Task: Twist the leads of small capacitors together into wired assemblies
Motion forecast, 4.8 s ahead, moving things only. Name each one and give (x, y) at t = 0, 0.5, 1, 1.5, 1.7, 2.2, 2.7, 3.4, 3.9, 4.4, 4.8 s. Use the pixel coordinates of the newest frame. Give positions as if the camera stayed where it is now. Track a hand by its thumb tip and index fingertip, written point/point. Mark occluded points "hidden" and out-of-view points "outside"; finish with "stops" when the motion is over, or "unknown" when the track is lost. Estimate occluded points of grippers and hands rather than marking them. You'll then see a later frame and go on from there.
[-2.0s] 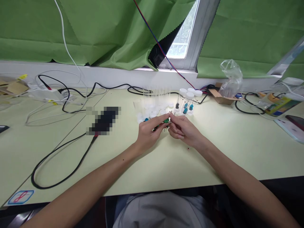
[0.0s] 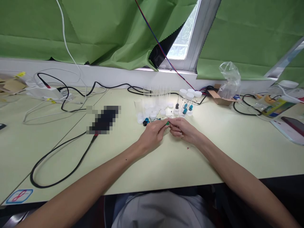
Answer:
green capacitor with wire leads: (168, 125) hidden hidden hidden (169, 130) (166, 128) (162, 123) (159, 120) stops
left hand: (167, 125)/(172, 124) (169, 124)/(172, 129) (169, 123)/(167, 133) (169, 124)/(168, 134) (170, 122)/(165, 133) (168, 126)/(163, 128) (165, 118)/(163, 124) (163, 114)/(159, 121) (162, 111)/(157, 120) (163, 113)/(159, 121) (163, 114)/(159, 121)
right hand: (167, 117)/(173, 127) (166, 118)/(172, 126) (165, 119)/(172, 127) (165, 117)/(171, 129) (168, 115)/(174, 126) (168, 123)/(169, 129) (167, 123)/(163, 123) (162, 123)/(158, 117) (164, 121)/(166, 121) (166, 121)/(167, 123) (168, 122)/(170, 126)

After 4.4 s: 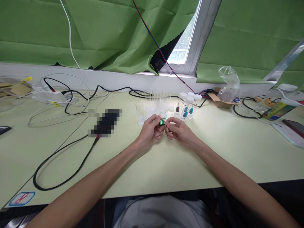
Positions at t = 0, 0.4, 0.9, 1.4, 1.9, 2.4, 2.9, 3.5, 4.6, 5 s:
green capacitor with wire leads: (162, 122) (163, 123) (165, 127) (166, 131) (165, 129) (163, 128) (161, 125) (161, 123) (163, 125) (163, 126)
left hand: (164, 116)/(160, 124) (164, 117)/(160, 124) (169, 121)/(161, 127) (173, 126)/(163, 132) (169, 123)/(164, 130) (168, 121)/(163, 130) (165, 118)/(160, 126) (164, 116)/(161, 124) (167, 118)/(163, 127) (166, 118)/(163, 127)
right hand: (167, 124)/(168, 125) (169, 125)/(170, 129) (171, 123)/(175, 132) (171, 132)/(174, 133) (169, 125)/(174, 129) (165, 126)/(167, 132) (163, 128)/(163, 129) (164, 126)/(166, 129) (168, 125)/(170, 133) (168, 125)/(167, 127)

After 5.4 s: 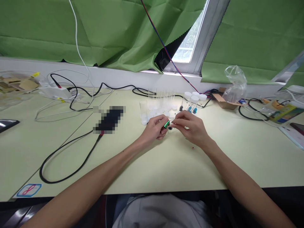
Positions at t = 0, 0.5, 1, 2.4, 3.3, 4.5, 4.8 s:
green capacitor with wire leads: (167, 125) (167, 124) (168, 123) (171, 120) (177, 128) (169, 117) (169, 118)
left hand: (171, 117)/(166, 127) (171, 117)/(167, 126) (170, 116)/(169, 124) (175, 122)/(173, 123) (178, 130)/(180, 131) (171, 120)/(170, 120) (170, 122)/(170, 122)
right hand: (173, 124)/(171, 126) (174, 124)/(173, 125) (171, 120)/(174, 125) (176, 118)/(174, 119) (177, 114)/(179, 121) (174, 114)/(177, 128) (173, 116)/(180, 131)

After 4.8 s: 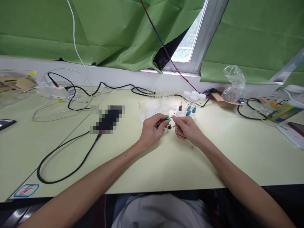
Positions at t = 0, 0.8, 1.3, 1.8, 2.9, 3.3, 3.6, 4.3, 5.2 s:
green capacitor with wire leads: (168, 118) (170, 121) (165, 118) (162, 115) (164, 117) (165, 118) (165, 119) stops
thin wire-lead component: hidden hidden hidden hidden hidden (174, 105) (171, 101) (169, 114) (168, 116)
left hand: (169, 122)/(169, 121) (169, 124)/(172, 123) (167, 120)/(167, 119) (165, 116)/(162, 117) (167, 119)/(165, 120) (167, 120)/(166, 121) (168, 121)/(166, 122) stops
right hand: (172, 116)/(179, 131) (171, 117)/(182, 129) (176, 110)/(178, 124) (182, 119)/(177, 116) (178, 118)/(176, 118) (181, 104)/(180, 108) (179, 102)/(178, 106) (175, 118)/(172, 114) (163, 117)/(168, 114)

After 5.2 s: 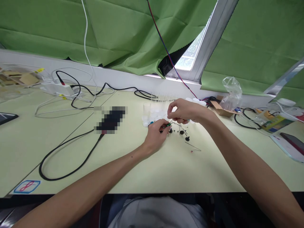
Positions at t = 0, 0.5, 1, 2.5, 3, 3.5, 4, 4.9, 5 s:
thin wire-lead component: (171, 120) (170, 118) (168, 116) (172, 114) (164, 110) (162, 110) (174, 117) (169, 113) (166, 111)
left hand: (170, 126)/(170, 127) (170, 124)/(169, 126) (171, 123)/(171, 123) (174, 126)/(174, 125) (169, 119)/(167, 118) (168, 120)/(166, 120) (176, 128)/(176, 129) (172, 122)/(172, 122) (171, 120)/(170, 120)
right hand: (166, 120)/(171, 117) (162, 118)/(168, 123) (162, 106)/(177, 116) (174, 116)/(177, 120) (171, 116)/(171, 129) (168, 123)/(170, 131) (176, 115)/(181, 127) (174, 117)/(173, 127) (173, 118)/(175, 131)

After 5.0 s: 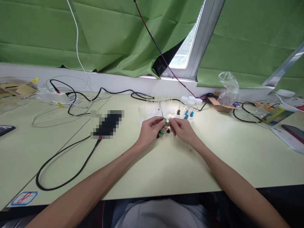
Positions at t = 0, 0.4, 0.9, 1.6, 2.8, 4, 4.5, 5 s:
green capacitor with wire leads: (165, 122) (163, 122) (165, 124) (171, 127) (167, 124) stops
thin wire-lead component: (162, 112) (159, 112) (162, 113) (173, 117) (164, 114) stops
left hand: (167, 121)/(166, 121) (165, 120)/(164, 121) (166, 122)/(166, 124) (173, 129)/(175, 131) (167, 122)/(169, 124) (168, 124)/(168, 129) (167, 121)/(167, 124) (168, 123)/(168, 126)
right hand: (169, 118)/(172, 131) (167, 121)/(167, 132) (166, 125)/(168, 132) (173, 116)/(176, 121) (169, 119)/(169, 130) (167, 120)/(170, 136) (166, 122)/(169, 132) (168, 124)/(169, 128)

